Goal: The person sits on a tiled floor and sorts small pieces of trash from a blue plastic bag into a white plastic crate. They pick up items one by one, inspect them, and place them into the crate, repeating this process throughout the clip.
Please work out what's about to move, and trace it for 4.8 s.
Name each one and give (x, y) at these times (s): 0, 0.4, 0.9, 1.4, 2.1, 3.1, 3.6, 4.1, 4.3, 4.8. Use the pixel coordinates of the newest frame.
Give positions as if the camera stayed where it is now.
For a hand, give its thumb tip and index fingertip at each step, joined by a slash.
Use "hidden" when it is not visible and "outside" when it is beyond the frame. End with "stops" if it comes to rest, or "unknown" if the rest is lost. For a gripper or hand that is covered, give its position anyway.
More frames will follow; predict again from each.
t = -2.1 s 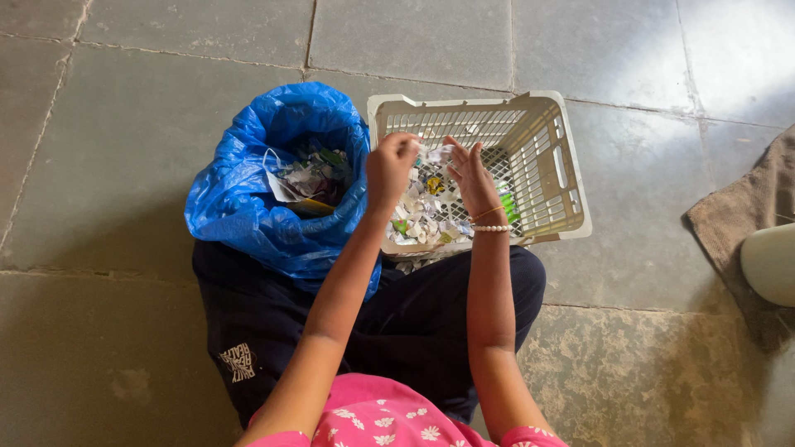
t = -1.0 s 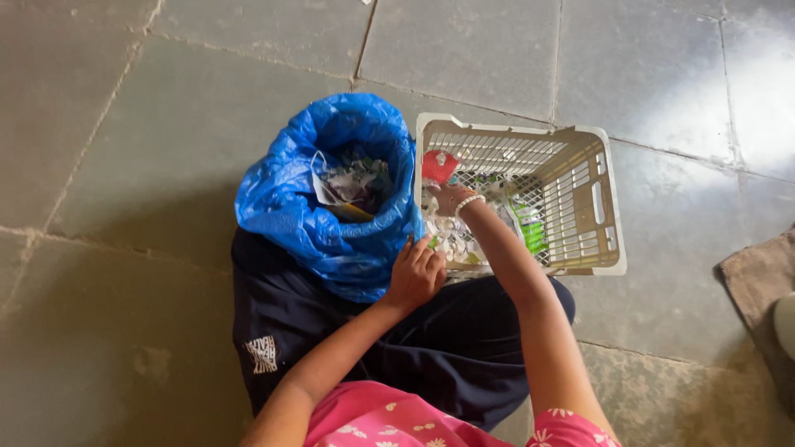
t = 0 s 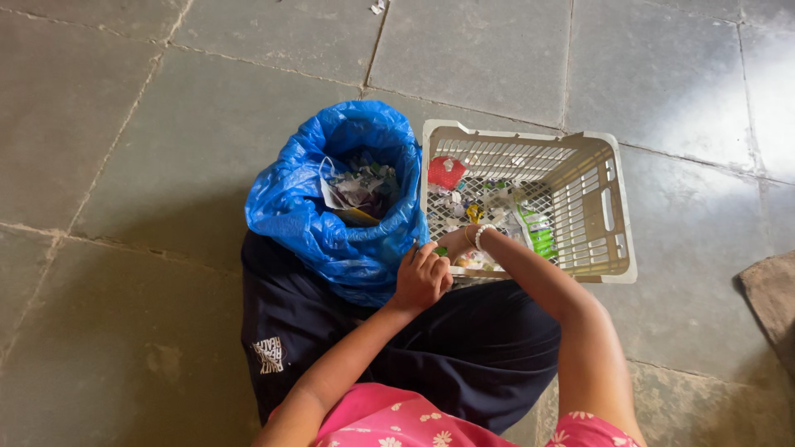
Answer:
handful of mixed paper and wrapper scraps: (462, 252) (448, 213) (495, 193) (512, 190) (515, 193) (510, 192) (516, 185) (533, 187) (541, 187) (534, 188)
white and lime green wrapper scrap: hidden hidden hidden hidden hidden hidden (491, 182) (488, 161) (413, 140) (390, 154)
left hand: (447, 269)/(444, 262) (446, 266)/(444, 259) (471, 223)/(471, 201) (489, 191)/(487, 180) (413, 143)/(407, 138) (452, 181)/(440, 166) (503, 213)/(489, 185) (466, 171)/(464, 168) (398, 148)/(393, 155) (398, 180)/(377, 152)
right hand: (447, 268)/(442, 260) (455, 222)/(453, 210) (487, 202)/(494, 189) (490, 208)/(497, 189) (504, 204)/(514, 186) (501, 199)/(508, 185) (501, 199)/(506, 180) (516, 193)/(522, 179) (525, 191)/(534, 179) (516, 193)/(523, 181)

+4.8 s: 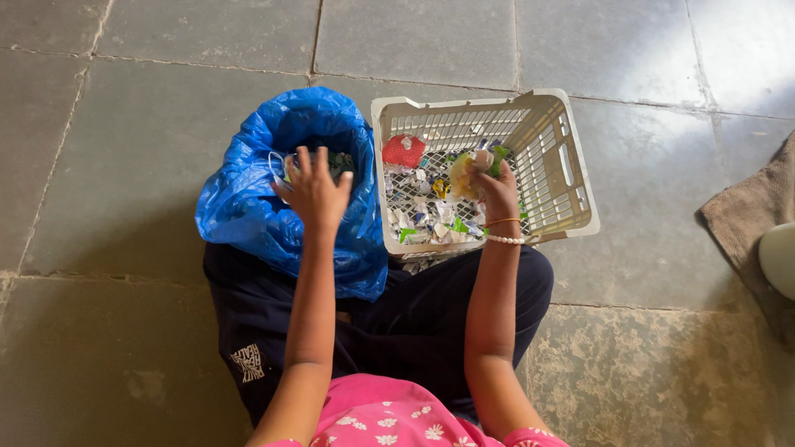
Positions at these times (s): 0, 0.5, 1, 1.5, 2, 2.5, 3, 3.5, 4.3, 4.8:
handful of mixed paper and wrapper scraps: (478, 169) (462, 173) (484, 170) (478, 170) (479, 167) (459, 174) (452, 174) (474, 169) (445, 178) (444, 185)
white and lime green wrapper scrap: (320, 157) (297, 176) stops
yellow-brown wrapper scrap: (462, 175) (448, 181) (352, 153) (332, 168) hidden hidden hidden hidden hidden hidden
left hand: (348, 176)/(321, 151) (445, 184)/(446, 160) (351, 147)/(351, 137) (327, 169)/(320, 143) (337, 172)/(334, 140) (459, 184)/(436, 141) (439, 168)/(440, 160) (356, 145)/(354, 138) (450, 184)/(435, 153) (413, 161)/(419, 145)
right hand: (471, 172)/(477, 159) (460, 172)/(460, 160) (485, 162)/(485, 155) (476, 163)/(478, 157) (471, 163)/(473, 159) (442, 183)/(445, 174) (444, 183)/(450, 164) (461, 175)/(466, 161) (433, 191)/(436, 173) (438, 189)/(440, 178)

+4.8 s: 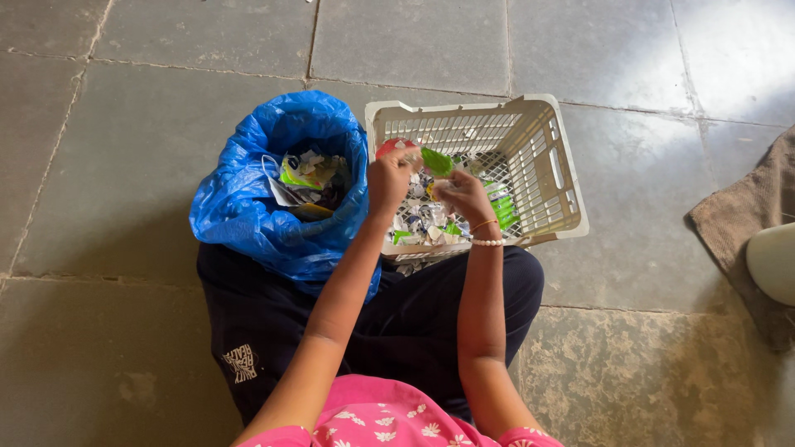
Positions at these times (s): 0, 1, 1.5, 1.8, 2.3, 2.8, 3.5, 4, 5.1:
handful of mixed paper and wrapper scraps: (441, 187) (454, 181) (454, 177) (458, 179) (458, 176) (473, 179) (461, 184) (469, 183) (459, 181)
green carton piece: (434, 160) (334, 151) (326, 159) stops
left hand: (410, 163)/(416, 147) (351, 161)/(322, 134) (452, 197)/(436, 161) (462, 199)/(449, 158) (456, 181)/(454, 161) (443, 172)/(439, 153) (435, 169)/(431, 152) (327, 154)/(300, 135) (435, 176)/(436, 166)
right hand: (435, 191)/(437, 180) (447, 184)/(450, 171) (459, 169)/(456, 165) (463, 167)/(460, 163) (480, 159)/(459, 154) (485, 161)/(482, 159) (468, 163)/(464, 163) (475, 160)/(470, 161) (469, 163)/(463, 166)

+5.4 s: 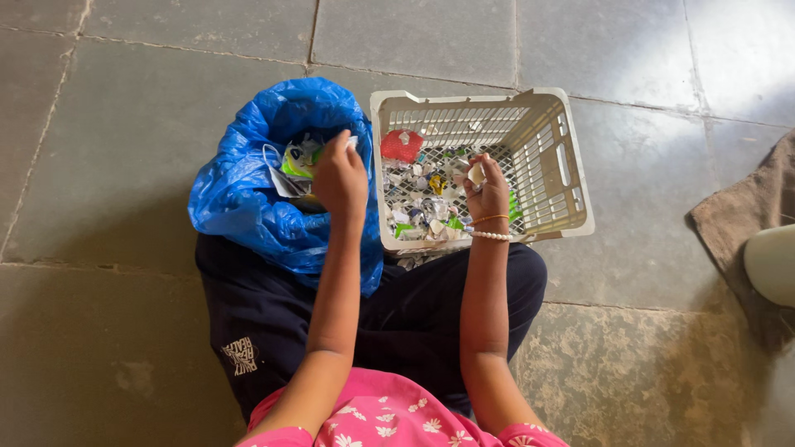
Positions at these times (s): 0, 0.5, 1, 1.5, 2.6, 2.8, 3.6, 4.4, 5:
handful of mixed paper and wrapper scraps: (476, 175) (468, 176) (465, 172) (470, 178) (452, 178) (453, 178) (460, 183) (464, 177) (473, 174)
left hand: (351, 149)/(345, 134) (445, 196)/(449, 163) (458, 178)/(455, 148) (414, 156)/(404, 130) (442, 181)/(444, 161) (438, 174)/(437, 160) (379, 169)/(349, 140) (453, 179)/(453, 159) (368, 156)/(342, 135)
right hand: (487, 158)/(481, 160) (485, 156)/(480, 157) (483, 157)/(466, 144) (485, 160)/(474, 153) (463, 160)/(446, 147) (463, 161)/(444, 151) (464, 166)/(457, 160) (490, 155)/(449, 145) (483, 169)/(485, 155)

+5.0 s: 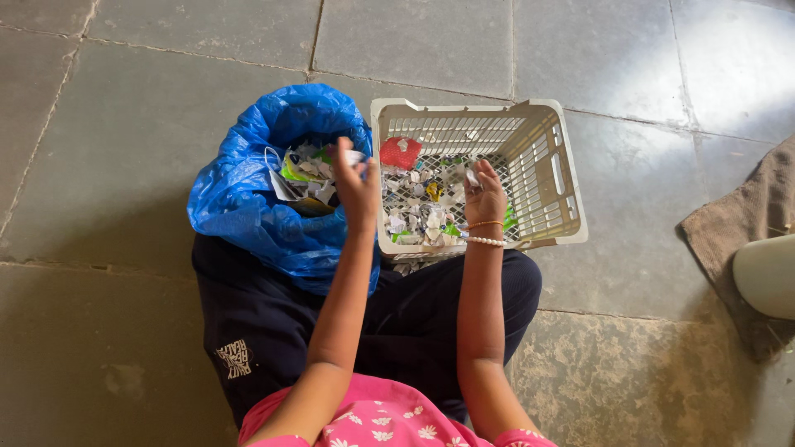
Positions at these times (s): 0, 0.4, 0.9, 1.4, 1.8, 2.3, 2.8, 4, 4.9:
green and clear plastic pouch: (509, 216) (509, 216) (509, 216) (509, 216) (450, 219) (406, 219) (421, 219) hidden (448, 199)
handful of white and brown paper scraps: hidden hidden hidden hidden (427, 206) (403, 200) (398, 207) hidden (468, 145)
left hand: (371, 158)/(345, 137) (425, 202)/(420, 168) (425, 238)/(415, 244) (426, 238)/(414, 243) (425, 238)/(414, 243) (426, 239)/(415, 247) (429, 241)/(418, 248) (428, 240)/(417, 245) (436, 241)/(427, 229)
right hand: (483, 174)/(484, 160) (478, 172)/(477, 158) (454, 179)/(452, 167) (463, 182)/(473, 167) (443, 224)/(446, 213) (429, 237)/(406, 209) (408, 189)/(401, 154) (445, 255)/(441, 247) (466, 151)/(470, 137)

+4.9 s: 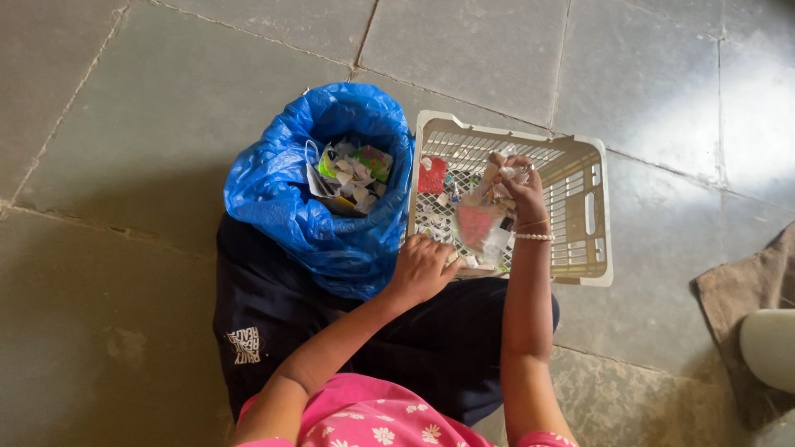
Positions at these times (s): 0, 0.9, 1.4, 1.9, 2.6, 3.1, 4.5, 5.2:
green and clear plastic pouch: (482, 223) (487, 202) (485, 212) (491, 200) (391, 154) (360, 139) (389, 186) (389, 186)
handful of white and brown paper scraps: (512, 174) (538, 187) (533, 192) (544, 199) (541, 200) (541, 202) (512, 189) (519, 192)
left hand: (460, 261)/(452, 248) (466, 218)/(468, 218) (458, 228)/(458, 227) (449, 207)/(448, 200) (358, 155)/(344, 156) (362, 178)/(368, 173) (505, 204)/(481, 183) (375, 158)/(374, 152)
right hand: (502, 177)/(508, 164) (550, 189)/(558, 176) (540, 191)/(546, 179) (556, 196)/(556, 191) (547, 197)/(555, 188) (546, 198)/(559, 189) (505, 191)/(512, 177) (510, 187)/(519, 177)

